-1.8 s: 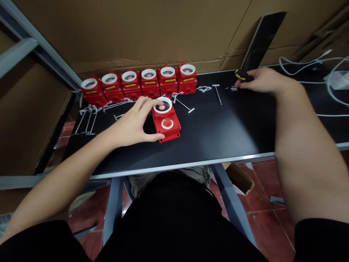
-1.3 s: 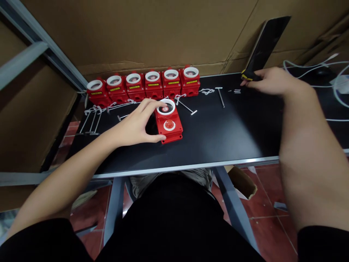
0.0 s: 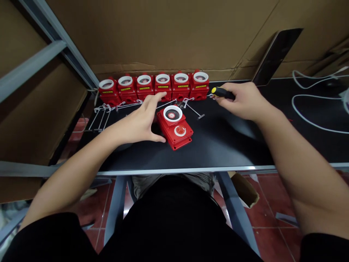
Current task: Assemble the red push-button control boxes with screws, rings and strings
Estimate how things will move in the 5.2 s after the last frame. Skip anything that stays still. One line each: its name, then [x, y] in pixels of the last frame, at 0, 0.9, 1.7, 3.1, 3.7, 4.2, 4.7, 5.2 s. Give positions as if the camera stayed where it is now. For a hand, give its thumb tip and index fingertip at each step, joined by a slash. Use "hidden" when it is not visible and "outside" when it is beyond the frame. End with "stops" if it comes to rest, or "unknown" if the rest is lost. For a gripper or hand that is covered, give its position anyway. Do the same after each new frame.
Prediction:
black and yellow screwdriver: [223, 93] [241, 80] [208, 109] [203, 111] [216, 99] [216, 97] [213, 93] [219, 100]
red box cover with button: [176, 126] [177, 122] [178, 120] [179, 111] [188, 98] [189, 94] [194, 92] [200, 106]
red box base with switch block: [177, 136] [176, 131] [177, 131] [176, 127] stops
white plastic ring: [173, 114] [172, 112] [173, 113] [173, 103] [185, 86] [186, 82] [190, 82] [193, 97]
black disc with red label: [172, 115] [171, 114] [173, 115] hidden [166, 116] [167, 115] [168, 114] [159, 96]
left hand: [166, 144]/[168, 95] [170, 137]/[169, 101] [168, 129]/[170, 110] [171, 127]/[169, 99] [170, 128]/[169, 105] [164, 121]/[167, 116] [164, 117]/[165, 117] [159, 100]/[149, 101]
right hand: [214, 100]/[216, 102] [227, 87]/[225, 88] [190, 111]/[188, 111] [184, 130]/[178, 102] [193, 116]/[185, 90] [189, 112]/[188, 88] [192, 106]/[196, 86] [199, 117]/[201, 98]

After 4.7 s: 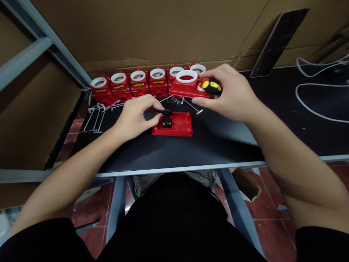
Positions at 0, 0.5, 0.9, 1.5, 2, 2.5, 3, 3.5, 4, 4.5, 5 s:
black and yellow screwdriver: [212, 87] [217, 94] [203, 96] [216, 96] [205, 130] [272, 78] [261, 101] [277, 100] [277, 102] [300, 83] [184, 114]
red box cover with button: [191, 87] [197, 101] [183, 99] [175, 119] stops
white plastic ring: [187, 76] [190, 92] [178, 88] [167, 111] [167, 111] [167, 111] [167, 111] [167, 111] [167, 111] [167, 111] [168, 114]
black disc with red label: [164, 111] [154, 93] [151, 91] [163, 101] [183, 123] [254, 69] [245, 100] [261, 101] [255, 106] stops
clear glass disc: hidden [154, 93] [151, 91] [163, 100] [183, 122] [256, 65] [244, 98] [250, 97] stops
left hand: [161, 115]/[161, 114] [154, 98]/[144, 99] [151, 95]/[139, 97] [158, 103]/[155, 104] [172, 123]/[171, 127] [168, 127]/[165, 99] [167, 134]/[172, 104] [168, 133]/[173, 104] [167, 133]/[173, 104] [166, 134]/[170, 107] [168, 133]/[164, 114]
right hand: [189, 102]/[193, 81] [197, 113]/[199, 93] [184, 115]/[186, 95] [183, 122]/[180, 93] [178, 130]/[174, 123] [249, 84]/[246, 76] [256, 103]/[246, 100] [262, 105]/[262, 100] [257, 116]/[256, 108] [265, 93]/[272, 94] [169, 124]/[169, 109]

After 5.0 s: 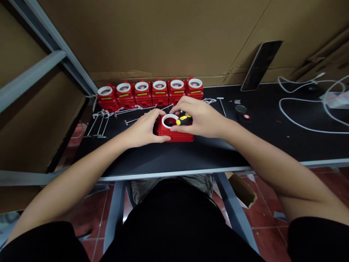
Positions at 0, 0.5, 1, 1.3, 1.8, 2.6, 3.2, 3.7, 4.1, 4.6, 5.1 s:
black and yellow screwdriver: [184, 121] [192, 121] [195, 124] [210, 107] [201, 124] hidden hidden hidden [201, 129] [201, 129] hidden
red box cover with button: [177, 127] [180, 126] [178, 125] [177, 123] [180, 127] [182, 127] [182, 126] [186, 132] [188, 139] [189, 150] [180, 125]
white plastic ring: [170, 121] [176, 121] [175, 120] [172, 118] [175, 122] [179, 122] [180, 121] [182, 127] [183, 132] [185, 143] [175, 119]
left hand: [169, 139]/[166, 121] [175, 140]/[166, 120] [175, 139]/[162, 121] [172, 137]/[160, 118] [174, 141]/[164, 121] [177, 141]/[166, 123] [179, 143]/[167, 123] [182, 149]/[172, 124] [180, 156]/[175, 128] [179, 164]/[178, 137] [177, 139]/[162, 120]
right hand: [170, 130]/[170, 116] [170, 133]/[174, 115] [172, 130]/[175, 112] [195, 113]/[201, 112] [196, 131]/[196, 122] [171, 134]/[174, 117] [172, 135]/[174, 110] [177, 141]/[175, 117] [183, 149]/[174, 123] [192, 157]/[173, 137] [170, 136]/[178, 116]

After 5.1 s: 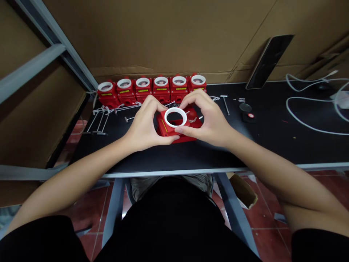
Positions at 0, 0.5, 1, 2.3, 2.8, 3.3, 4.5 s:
left hand: [178, 138]/[163, 118] [179, 139]/[167, 118] [178, 142]/[173, 117] [178, 139]/[173, 115] stops
right hand: [170, 135]/[179, 113] [170, 134]/[181, 116] [181, 132]/[173, 115] [176, 133]/[177, 113] [185, 124]/[178, 111] [186, 115]/[179, 111] [185, 123]/[179, 106]

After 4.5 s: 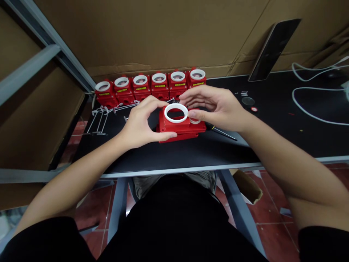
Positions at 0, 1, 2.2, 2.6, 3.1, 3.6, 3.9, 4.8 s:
right hand: [184, 120]/[178, 103] [177, 127]/[171, 106] [171, 133]/[172, 105] [179, 129]/[171, 105] [172, 133]/[169, 104] [180, 130]/[168, 110] [172, 134]/[170, 101] [171, 131]/[170, 103]

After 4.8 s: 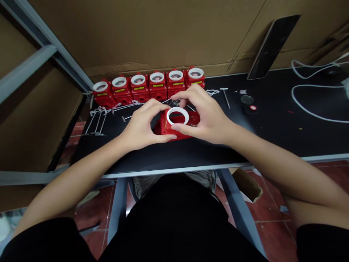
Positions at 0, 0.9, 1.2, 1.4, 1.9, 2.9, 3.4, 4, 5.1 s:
red box cover with button: [182, 122] [174, 118] [172, 117] [172, 118] [173, 116] [175, 115] [176, 116] [174, 116] [160, 101]
white plastic ring: [177, 116] [167, 99] [166, 98] [166, 97] [165, 97] [210, 82] [220, 79] [210, 62] [210, 62]
left hand: [177, 138]/[171, 112] [171, 135]/[167, 109] [168, 133]/[164, 111] [169, 135]/[164, 110] [173, 134]/[165, 110] [172, 129]/[166, 107] [171, 130]/[167, 109] [171, 130]/[164, 109] [153, 115]/[148, 92]
right hand: [169, 131]/[168, 102] [165, 130]/[168, 104] [166, 126]/[164, 106] [175, 125]/[155, 103] [172, 124]/[164, 98] unknown

